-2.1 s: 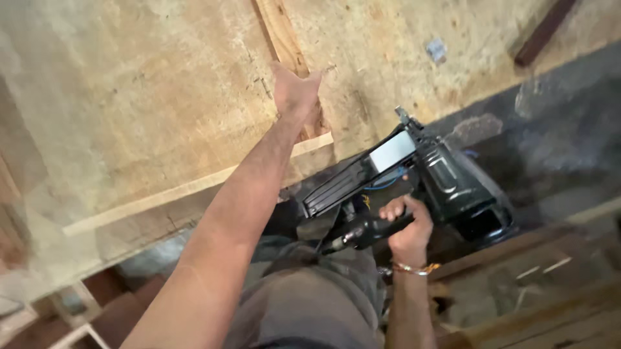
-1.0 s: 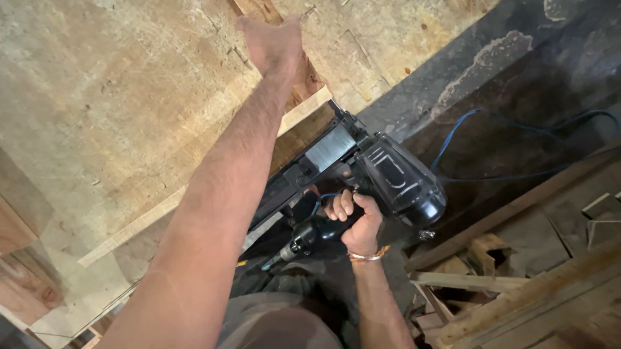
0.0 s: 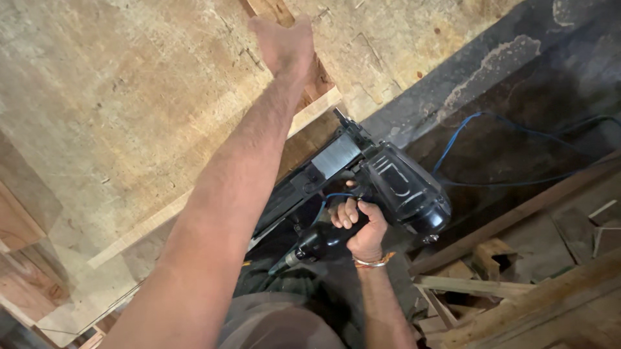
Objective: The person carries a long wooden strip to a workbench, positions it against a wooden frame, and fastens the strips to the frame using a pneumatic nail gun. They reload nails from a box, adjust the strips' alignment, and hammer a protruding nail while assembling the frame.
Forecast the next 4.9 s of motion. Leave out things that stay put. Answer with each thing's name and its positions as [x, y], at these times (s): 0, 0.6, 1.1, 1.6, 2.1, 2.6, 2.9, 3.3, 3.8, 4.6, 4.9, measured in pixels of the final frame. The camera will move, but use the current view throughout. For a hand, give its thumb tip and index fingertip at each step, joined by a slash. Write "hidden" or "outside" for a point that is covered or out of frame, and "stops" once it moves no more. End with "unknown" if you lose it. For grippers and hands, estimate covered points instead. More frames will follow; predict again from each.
black pneumatic nail gun: [369, 174] [392, 159] [420, 87] [391, 3] outside outside outside outside outside outside outside
thin pale wooden strip: [213, 177] [213, 177] [213, 177] [213, 177] [213, 177] [213, 177] [204, 189] stops
reddish wooden plank: [270, 12] outside outside outside outside outside outside stops
left hand: [303, 10]/[259, 14] [310, 13]/[264, 17] [311, 17]/[271, 23] [307, 19]/[271, 29] [303, 17]/[267, 25] [308, 11]/[267, 19] [327, 76]/[314, 65] [331, 93]/[326, 75] [327, 97]/[316, 81] [322, 102]/[305, 92] [324, 99]/[307, 88]
right hand: [364, 204]/[350, 186] [388, 184]/[377, 180] [429, 106]/[407, 103] outside/[405, 10] outside outside [314, 87]/[318, 46] [325, 85]/[327, 60] [325, 85]/[326, 66] outside [330, 100]/[328, 79]

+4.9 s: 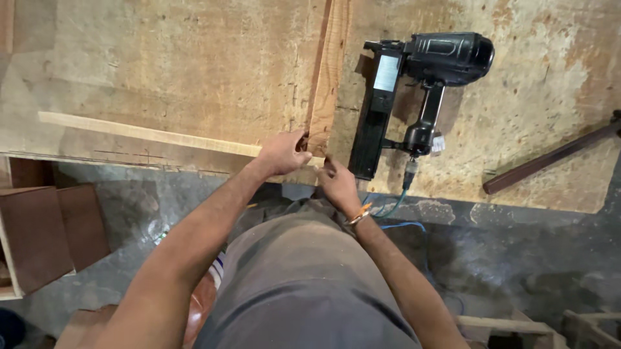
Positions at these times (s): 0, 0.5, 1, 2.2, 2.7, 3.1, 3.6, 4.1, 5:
hammer with dark wooden handle: [555, 157] [555, 157] [555, 157] [577, 163] [390, 166] [348, 222] [330, 207] [318, 212] [320, 214]
thin pale wooden strip: [182, 140] [182, 141] [181, 140] [170, 133] stops
reddish wooden plank: [332, 44] [332, 44] [332, 44] [332, 44] [332, 44] [324, 97] [304, 93] stops
left hand: [310, 156]/[307, 139] [314, 157]/[311, 139] [314, 156]/[312, 139] [478, 176]/[490, 166] [324, 119]/[320, 103] [334, 142]/[309, 128] [309, 135]/[287, 120] stops
right hand: [314, 162]/[322, 148] [310, 159]/[318, 148] [309, 158]/[314, 151] [513, 176]/[515, 179] [380, 203]/[379, 199] [343, 236]/[335, 236] [329, 217]/[317, 219] [316, 222]/[307, 228] [310, 223]/[302, 231]

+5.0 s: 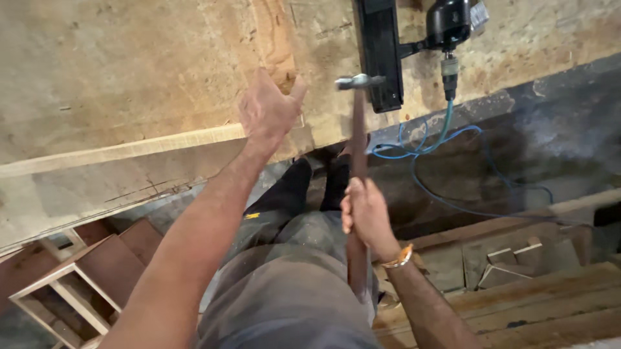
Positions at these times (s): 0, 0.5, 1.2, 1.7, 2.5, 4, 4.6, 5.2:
black pneumatic nail gun: [412, 29] [412, 29] [412, 29] [412, 29] [412, 29] [394, 53] [376, 240] [309, 218]
hammer with dark wooden handle: [358, 170] [354, 176] [360, 181] [358, 180] [523, 48] [523, 48] [523, 48] hidden
thin pale wooden strip: [146, 145] [146, 145] [137, 146] [130, 147] [145, 145] [146, 147] [144, 150] [228, 175]
reddish wooden plank: [275, 34] [271, 15] [271, 15] [271, 15] [271, 15] [271, 15] outside hidden
left hand: [302, 83]/[272, 81] [301, 83]/[279, 78] [300, 107]/[289, 95] [295, 108]/[284, 94] [280, 115]/[268, 106] [298, 112]/[280, 101] [303, 7]/outside unknown
right hand: [350, 183]/[345, 195] [349, 195]/[357, 193] [355, 204]/[367, 194] [352, 203]/[363, 196] [481, 3]/outside [396, 54]/[398, 56] [356, 247]/[357, 221] [294, 233]/[293, 209]

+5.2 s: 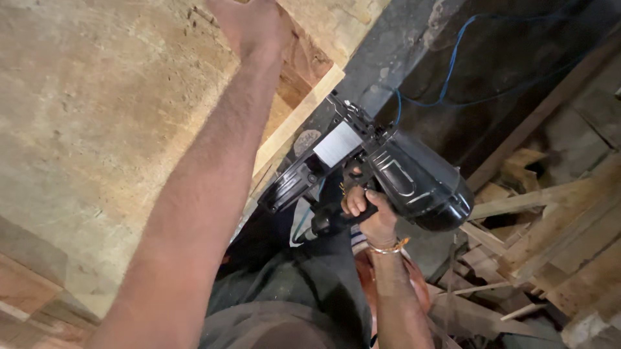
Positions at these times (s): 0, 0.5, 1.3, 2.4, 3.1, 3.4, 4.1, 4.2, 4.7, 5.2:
black pneumatic nail gun: [376, 165] [374, 164] [363, 165] [363, 163] [360, 161] [360, 159] [364, 157] [365, 155] [379, 156] [370, 162]
right hand: [372, 193]/[355, 172] [373, 189]/[355, 175] [368, 183]/[349, 173] [366, 184]/[348, 168] [364, 182]/[344, 172] [362, 178]/[344, 167] [367, 179]/[345, 165] [368, 177]/[345, 162] [377, 177]/[358, 169] [371, 185]/[347, 169]

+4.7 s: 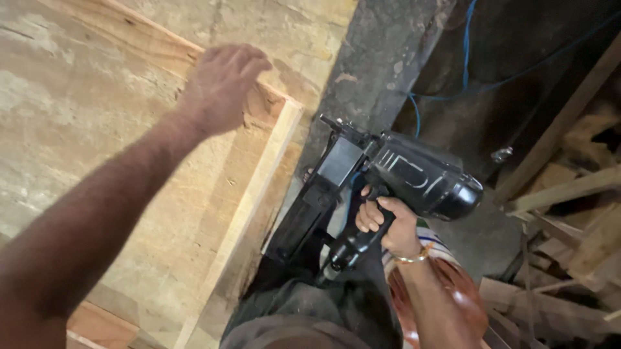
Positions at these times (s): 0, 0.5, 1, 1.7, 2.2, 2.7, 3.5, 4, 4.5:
black pneumatic nail gun: [378, 179] [367, 190] [361, 180] [394, 195] [378, 146] [311, 120] [117, 60] [99, 0] [54, 36]
thin pale wooden strip: [238, 223] [238, 223] [238, 223] [228, 210] [226, 191] [170, 115] [148, 135] [140, 131] [139, 133]
reddish wooden plank: [155, 44] [160, 47] [160, 47] [182, 24] [103, 14] outside outside outside outside
left hand: [232, 91]/[267, 63] [233, 92]/[266, 65] [238, 92]/[266, 65] [240, 42]/[254, 14] [253, 178]/[231, 167] [210, 86]/[206, 76] [195, 162]/[181, 160] [191, 161]/[174, 161] [182, 189]/[174, 186]
right hand: [384, 198]/[364, 193] [376, 209]/[351, 196] [372, 199]/[346, 187] [406, 212]/[383, 203] [398, 168]/[371, 161] [350, 130]/[370, 156] [151, 31]/[164, 54] outside [143, 199]/[141, 190]

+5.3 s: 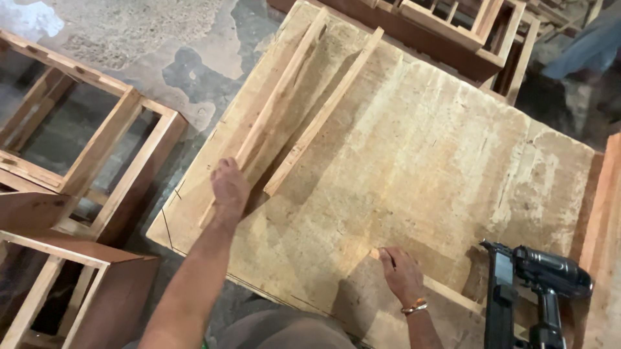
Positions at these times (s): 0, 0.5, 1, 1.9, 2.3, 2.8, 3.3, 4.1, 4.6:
thin pale wooden strip: [471, 305] [471, 305] [471, 305] [471, 305] [478, 317] [479, 318] [478, 322] [469, 317] [472, 314]
wooden plank with swirled grain: [272, 107] [291, 115] [295, 110] [431, 197] [427, 176] [415, 186] [414, 191] [427, 165] [430, 162]
left hand: [238, 172]/[235, 163] [264, 184]/[248, 173] [236, 160]/[224, 142] [374, 244]/[373, 240] [362, 265]/[362, 256] [368, 270]/[369, 263] [367, 280]/[368, 280] [364, 273]/[364, 269] [373, 264]/[373, 263]
right hand: [383, 253]/[383, 251] [383, 255]/[383, 252] [405, 245]/[418, 233] [410, 246]/[422, 250] [412, 187]/[424, 197] [403, 190]/[415, 195] [399, 201]/[412, 209] [376, 258]/[400, 249] [376, 254]/[391, 258]

